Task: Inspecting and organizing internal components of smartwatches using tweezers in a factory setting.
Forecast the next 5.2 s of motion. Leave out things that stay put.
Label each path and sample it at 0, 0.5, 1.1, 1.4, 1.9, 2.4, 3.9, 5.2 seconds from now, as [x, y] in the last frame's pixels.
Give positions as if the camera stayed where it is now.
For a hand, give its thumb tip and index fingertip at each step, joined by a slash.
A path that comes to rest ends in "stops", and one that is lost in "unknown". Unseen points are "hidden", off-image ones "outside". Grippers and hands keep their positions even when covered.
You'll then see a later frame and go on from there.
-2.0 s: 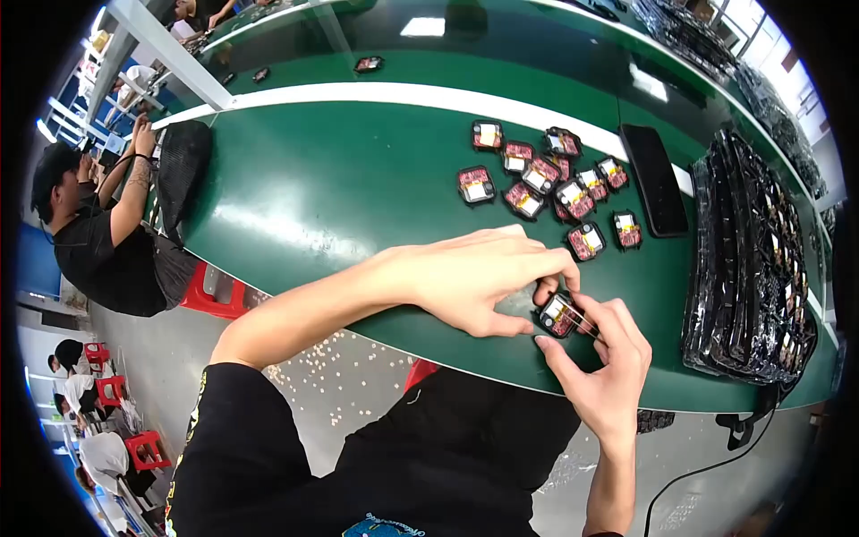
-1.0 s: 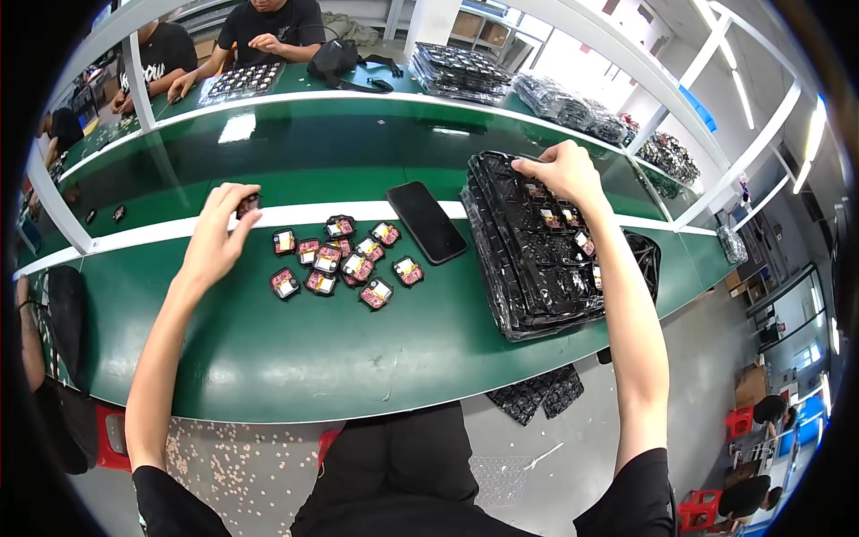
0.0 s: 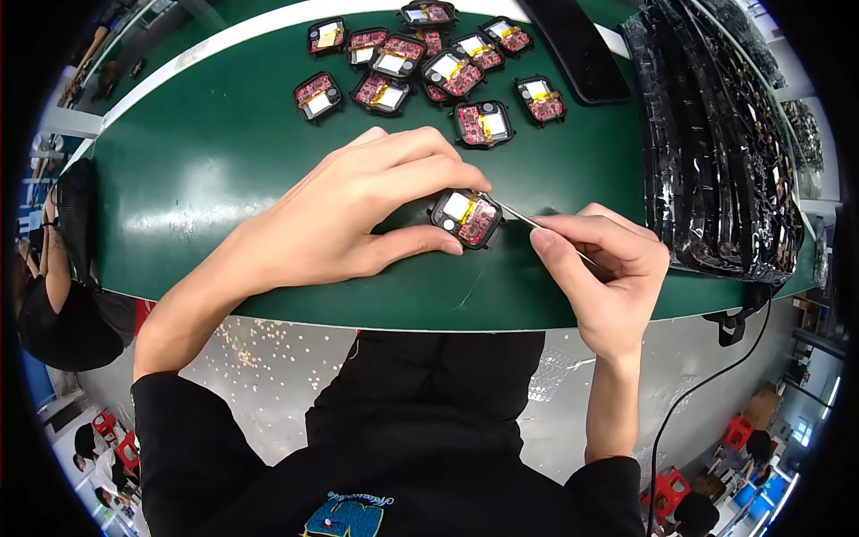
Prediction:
metal tweezers: [544, 232] [531, 234] [531, 232] [531, 234] [525, 229] [524, 235] [531, 252] [552, 207]
open smartwatch case with red board: [467, 216] [463, 218] [466, 214] [465, 212] [461, 216] [455, 222] [454, 226] [724, 207]
left hand: [438, 253]/[475, 188] [432, 266]/[470, 189] [435, 252]/[470, 178] [434, 247]/[464, 180] [431, 256]/[468, 186] [424, 266]/[462, 192] [423, 261]/[466, 201] [680, 251]/[726, 157]
right hand: [537, 236]/[537, 219] [519, 232]/[518, 218] [526, 233]/[521, 215] [527, 239]/[522, 208] [527, 233]/[521, 209] [522, 236]/[514, 219] [525, 250]/[519, 231] [545, 201]/[538, 189]

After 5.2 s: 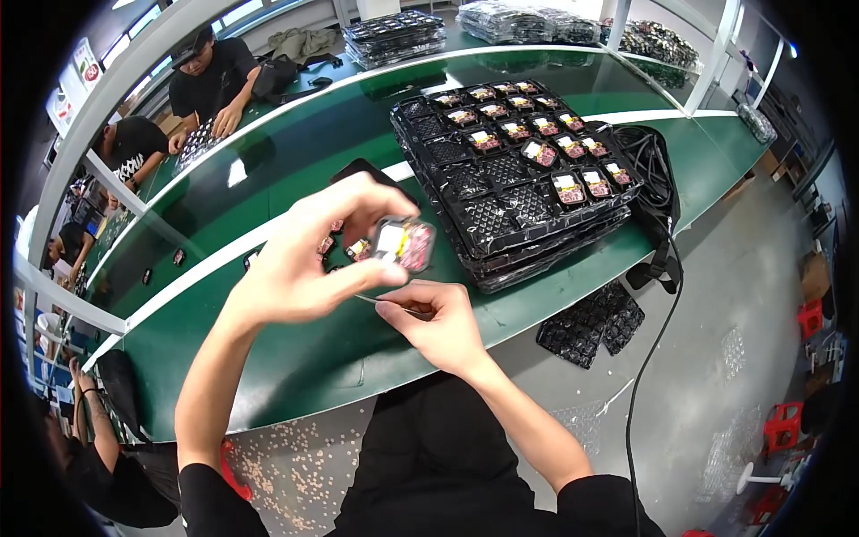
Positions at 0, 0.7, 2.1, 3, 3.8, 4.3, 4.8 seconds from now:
metal tweezers: [392, 306] [405, 307] [397, 303] [379, 337] [370, 337] [378, 336] [379, 340]
open smartwatch case with red board: [403, 246] [521, 169] stops
open smartwatch case with red board: [179, 256] [179, 256] [316, 337] [330, 344] [333, 342] [336, 347] [343, 350]
left hand: [401, 287]/[403, 217] [332, 159]/[340, 137] [342, 369]/[338, 323] [342, 379]/[338, 327] [340, 373]/[332, 328] [333, 381]/[333, 331] [338, 381]/[337, 335]
right hand: [382, 305]/[379, 301] [395, 309]/[391, 301] [399, 312]/[394, 297] [376, 338]/[367, 332] [376, 338]/[357, 325] [378, 342]/[367, 332] [377, 343]/[365, 334]

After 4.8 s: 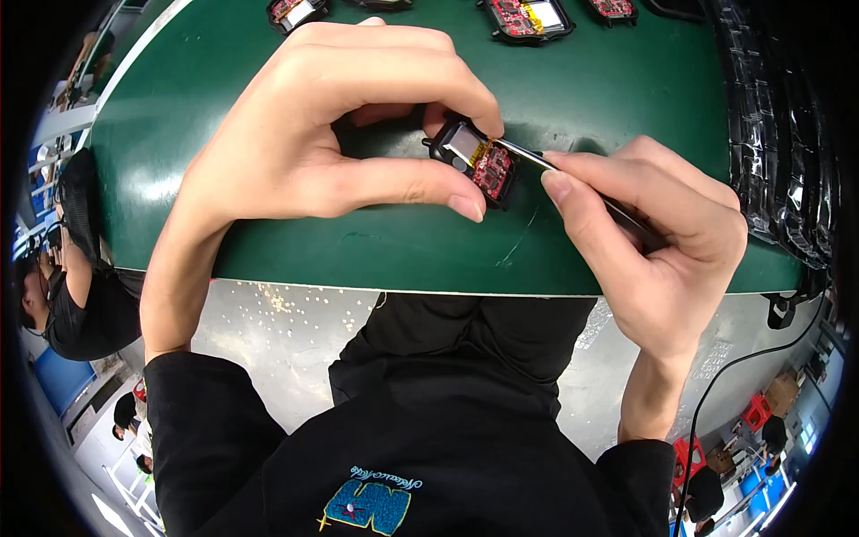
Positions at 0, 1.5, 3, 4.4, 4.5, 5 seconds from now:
metal tweezers: [577, 185] [578, 170] hidden [595, 181] [591, 181] [589, 186]
open smartwatch case with red board: hidden hidden [517, 112] [498, 152] [494, 148] [498, 143]
left hand: [443, 226]/[484, 126] [448, 209]/[492, 118] [468, 127]/[562, 73] [457, 202]/[505, 106] [452, 203]/[503, 100] [456, 191]/[497, 100]
right hand: [565, 185]/[556, 158] [541, 175]/[560, 127] unknown

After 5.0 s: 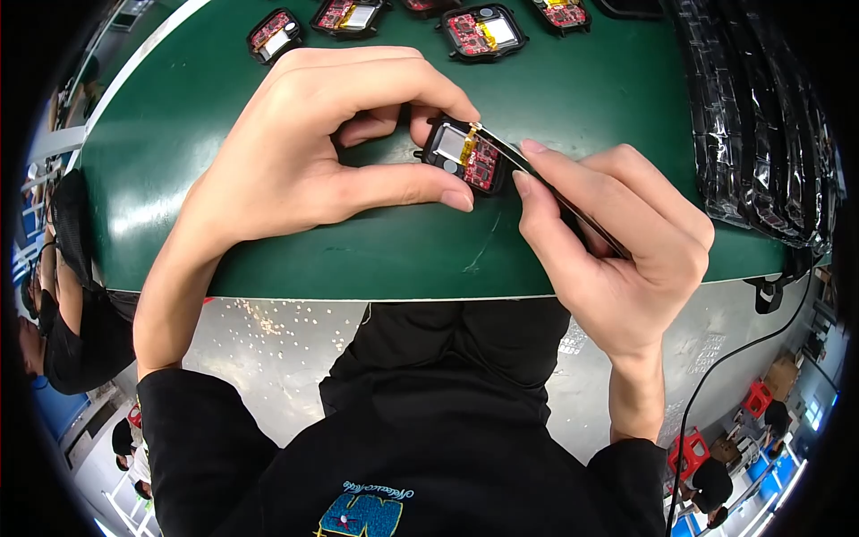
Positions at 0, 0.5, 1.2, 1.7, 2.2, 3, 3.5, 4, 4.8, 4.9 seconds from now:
metal tweezers: [553, 189] [550, 189] [542, 196] [538, 208] [595, 180] [600, 185] [496, 178] [478, 164] stops
open smartwatch case with red board: [466, 156] [457, 169] [452, 180] [453, 184] [453, 178] hidden hidden hidden hidden hidden
left hand: [429, 203]/[462, 116] [413, 233]/[459, 130] [424, 234]/[473, 143] [427, 237]/[469, 152] [426, 230]/[471, 148] unknown
right hand: [539, 179]/[533, 144] [543, 189]/[533, 162] [533, 197]/[522, 173] [531, 206]/[521, 180] [573, 181]/[578, 149] [552, 167]/[556, 132] [479, 177]/[479, 151] [442, 15]/outside [459, 2]/outside outside

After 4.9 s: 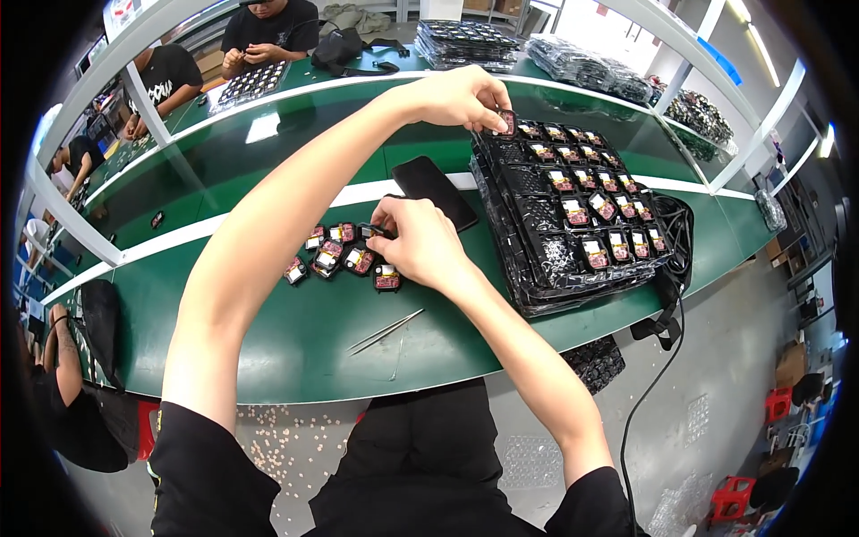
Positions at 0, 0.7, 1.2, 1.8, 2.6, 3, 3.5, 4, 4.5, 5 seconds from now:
open smartwatch case with red board: [502, 124] [522, 143] [523, 146] [526, 151] hidden hidden hidden hidden hidden hidden
open smartwatch case with red board: [373, 232] [563, 195] [546, 215] hidden hidden hidden hidden hidden hidden hidden
open smartwatch case with red board: hidden [558, 213] [576, 213] [562, 260] [576, 227] stops
left hand: [509, 132]/[506, 123] [525, 143]/[531, 135] [539, 172]/[547, 166] [540, 300]/[557, 250] [553, 255]/[575, 247] [545, 247]/[564, 246] [534, 261]/[567, 256] [535, 255]/[564, 253] [542, 254]/[570, 251] [517, 253]/[553, 244]
right hand: [377, 245]/[382, 228] [556, 194]/[563, 189] [570, 218]/[578, 213] [569, 238]/[578, 239] [556, 305]/[575, 276] [549, 301]/[577, 273] [549, 314]/[578, 282] [541, 323]/[573, 293] [537, 329]/[553, 295] [523, 316]/[547, 285]

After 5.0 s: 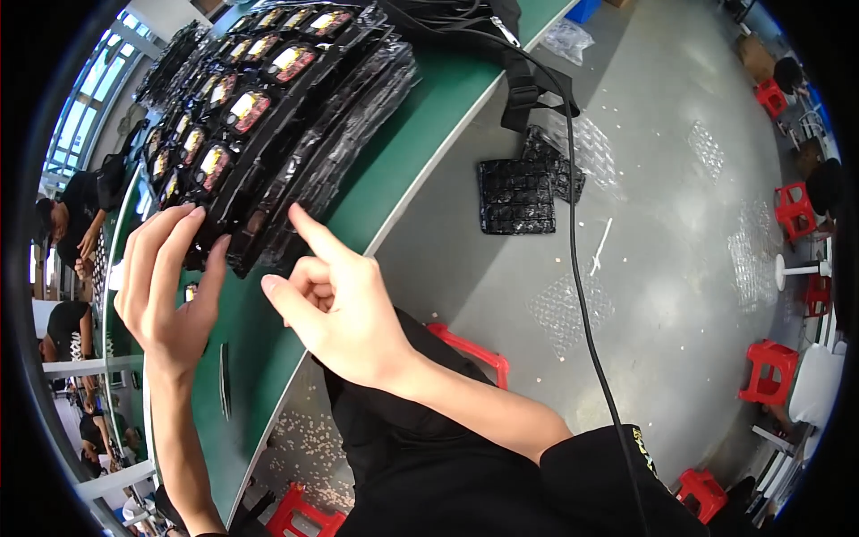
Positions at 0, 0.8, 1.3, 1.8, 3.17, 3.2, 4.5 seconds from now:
left hand: [208, 240]/[196, 207] [207, 216]/[203, 197] [236, 232]/[219, 188] [237, 231]/[223, 187] [249, 232]/[229, 174] [253, 234]/[233, 175] [259, 259]/[227, 190]
right hand: [272, 285]/[297, 208] [307, 231]/[304, 210] [303, 256]/[309, 208] [284, 296]/[300, 207] [299, 314]/[293, 234] [301, 315]/[294, 234] [319, 308]/[329, 240]

